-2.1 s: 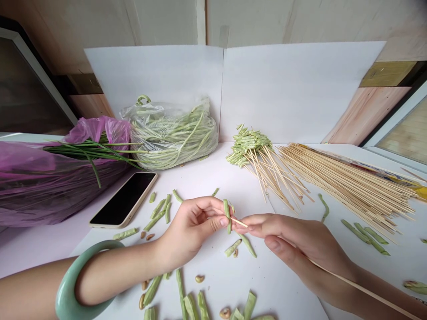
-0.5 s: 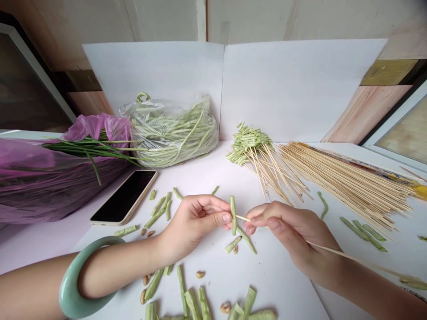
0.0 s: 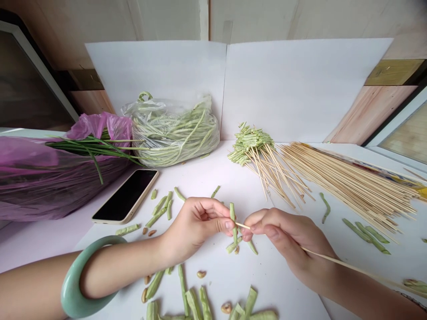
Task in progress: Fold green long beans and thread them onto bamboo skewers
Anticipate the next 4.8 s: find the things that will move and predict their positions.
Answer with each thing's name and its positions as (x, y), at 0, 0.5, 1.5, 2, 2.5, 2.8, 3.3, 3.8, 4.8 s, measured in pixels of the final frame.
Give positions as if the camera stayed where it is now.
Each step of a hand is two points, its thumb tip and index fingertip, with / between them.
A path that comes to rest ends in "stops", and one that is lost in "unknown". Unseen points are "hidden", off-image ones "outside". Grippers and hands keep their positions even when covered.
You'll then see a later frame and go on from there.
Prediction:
bamboo skewer: (327, 258) (331, 261) (326, 253) (324, 249) (324, 249) (324, 249) (324, 247) (324, 252) (309, 280)
green bean piece: (234, 222) (234, 226) (236, 221) (230, 213) (230, 213) (229, 214) (229, 210) stops
left hand: (241, 224)/(235, 225) (243, 228)/(235, 227) (241, 226)/(238, 229) (235, 214)/(233, 204) (234, 214)/(234, 207) (233, 213)/(232, 209) (231, 207)/(229, 201) (236, 215)/(231, 202) (236, 215)/(229, 208)
right hand: (262, 225)/(247, 238) (259, 227)/(244, 240) (260, 219)/(252, 239) (270, 215)/(258, 238) (268, 216)/(259, 239) (268, 215)/(262, 238) (266, 212)/(260, 235) (263, 216)/(256, 234) (256, 236)/(239, 234)

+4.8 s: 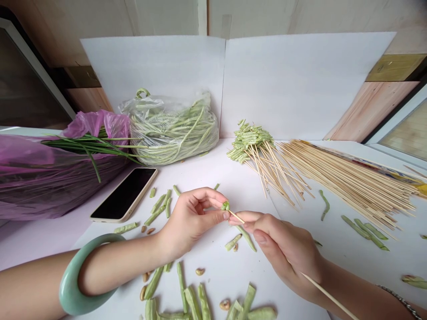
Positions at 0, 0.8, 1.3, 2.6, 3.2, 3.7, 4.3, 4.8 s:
bamboo skewer: (307, 277) (307, 278) (307, 273) (316, 270) (321, 278) (322, 280) (320, 265) (320, 276)
green bean piece: (225, 206) (227, 209) (229, 206) (231, 215) (233, 221) (234, 224) (237, 219) (235, 225)
left hand: (235, 212)/(228, 206) (235, 217)/(230, 210) (231, 208)/(230, 205) (236, 220)/(234, 213) (240, 229)/(237, 219) (241, 232)/(239, 223) (237, 220)/(233, 213) (233, 227)/(229, 215)
right hand: (255, 234)/(237, 231) (252, 233)/(235, 230) (253, 225)/(239, 225) (268, 235)/(252, 238) (268, 240)/(249, 241) (270, 243)/(253, 250) (273, 230)/(255, 235) (269, 246)/(257, 248)

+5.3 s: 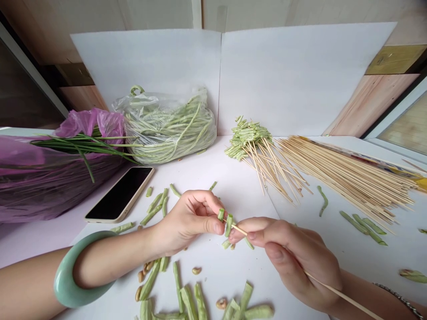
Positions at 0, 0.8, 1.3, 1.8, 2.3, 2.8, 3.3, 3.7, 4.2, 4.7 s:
bamboo skewer: (312, 277) (314, 278) (313, 276) (313, 284) (316, 281) (317, 255) (315, 248) (316, 256) (317, 262) (317, 264)
green bean piece: (228, 226) (228, 221) (230, 219) (230, 224) (229, 224) (231, 214) (232, 214) (230, 219) stops
left hand: (228, 229)/(222, 216) (234, 233)/(229, 224) (235, 226)/(231, 220) (238, 234)/(234, 230) (237, 234)/(232, 230) (230, 211)/(231, 210) (229, 209)/(227, 208) (232, 215)/(229, 215) (232, 218)/(228, 218) (233, 218)/(229, 218)
right hand: (270, 250)/(252, 251) (260, 244)/(246, 250) (261, 236)/(245, 242) (262, 244)/(246, 251) (258, 240)/(240, 246) (265, 218)/(247, 230) (263, 214)/(245, 225) (260, 220)/(245, 234) (251, 221)/(241, 236) (249, 221)/(240, 238)

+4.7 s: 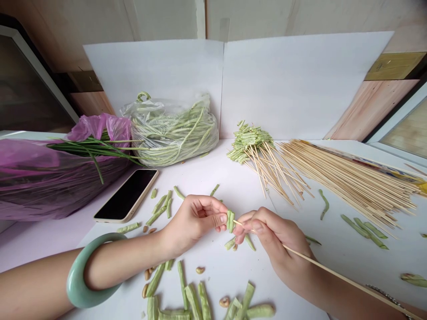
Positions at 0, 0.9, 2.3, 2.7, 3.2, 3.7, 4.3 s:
bamboo skewer: (315, 262) (318, 260) (308, 192) (307, 199) (302, 185) (291, 194) (292, 194)
green bean piece: (231, 221) (233, 218) (225, 203) (225, 206) (223, 198) (218, 204) (218, 206)
short green bean half: (228, 220) (229, 216) (222, 202) (221, 204) (220, 197) (215, 202) (214, 204)
left hand: (236, 219)/(232, 219) (236, 213)/(230, 218) (225, 198)/(220, 209) (223, 198)/(219, 210) (223, 193)/(221, 198) (233, 206)/(223, 210) (233, 207)/(224, 213)
right hand: (251, 222)/(242, 238) (253, 218)/(248, 235) (282, 189)/(274, 194) (263, 195)/(259, 200) (281, 179)/(271, 189) (270, 190)/(266, 199) (268, 190)/(265, 201)

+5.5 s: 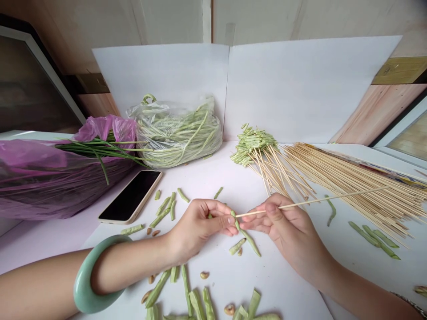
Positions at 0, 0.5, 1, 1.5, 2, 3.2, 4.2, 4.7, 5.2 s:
bamboo skewer: (304, 204) (297, 199) (296, 201) (299, 205) (300, 207) (307, 192) (311, 193) (306, 196) (306, 198)
green bean piece: (236, 220) (244, 203) (242, 208) (234, 214) (231, 213) (262, 198) (260, 197) (255, 200) (254, 201)
short green bean half: hidden (222, 195) (220, 203) (224, 208) (224, 209) (255, 198) (253, 195) (248, 199) (247, 199)
green bean segment: (208, 304) (208, 304) (208, 304) (208, 304) (208, 304) (207, 317) (224, 199) (225, 202) (224, 202)
left hand: (242, 216)/(235, 216) (231, 198)/(227, 203) (234, 209)/(226, 209) (242, 216)/(233, 216) (242, 217)/(232, 217) (202, 309)/outside (232, 200)/(229, 197) (234, 200)/(227, 202) (234, 201)/(228, 202)
right hand: (266, 201)/(264, 215) (278, 189)/(270, 199) (272, 195)/(269, 205) (266, 201)/(263, 213) (264, 203)/(261, 215) (296, 181)/(288, 192) (296, 181)/(286, 192) (292, 186)/(284, 197) (291, 189)/(282, 199)

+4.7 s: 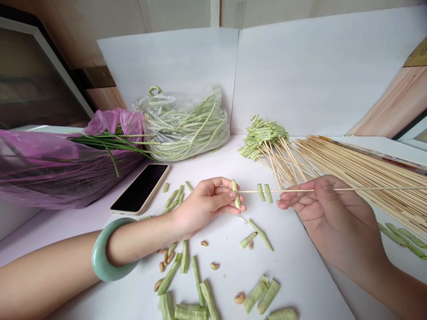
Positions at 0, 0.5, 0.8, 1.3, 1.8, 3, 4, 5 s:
bamboo skewer: (330, 189) (330, 191) (330, 196) (329, 199) (323, 203) (330, 185) (331, 185) (325, 191)
green bean piece: (269, 194) (268, 194) (266, 197) (263, 200) (252, 206) (273, 191) (274, 190) (267, 192)
short green bean half: (262, 192) (261, 192) (258, 196) (256, 198) (246, 205) (266, 190) (267, 189) (260, 192)
green bean segment: (236, 195) (235, 195) (236, 197) (235, 199) (240, 206) (260, 191) (261, 190) (254, 192)
pale green bean segment: (209, 300) (209, 300) (209, 300) (209, 300) (209, 300) (209, 300) (243, 204) (235, 192)
left hand: (247, 192)/(238, 195) (247, 193)/(239, 195) (248, 195)/(241, 198) (247, 198)/(243, 199) (249, 204)/(246, 207) (220, 243)/(220, 251) (239, 211)/(241, 216) (246, 195)/(241, 195)
right hand: (313, 179)/(302, 191) (313, 181)/(301, 192) (311, 187)/(301, 196) (307, 191)/(297, 199) (293, 196)/(285, 205) (312, 174)/(304, 186) (314, 172)/(306, 185) (314, 181)/(303, 193)

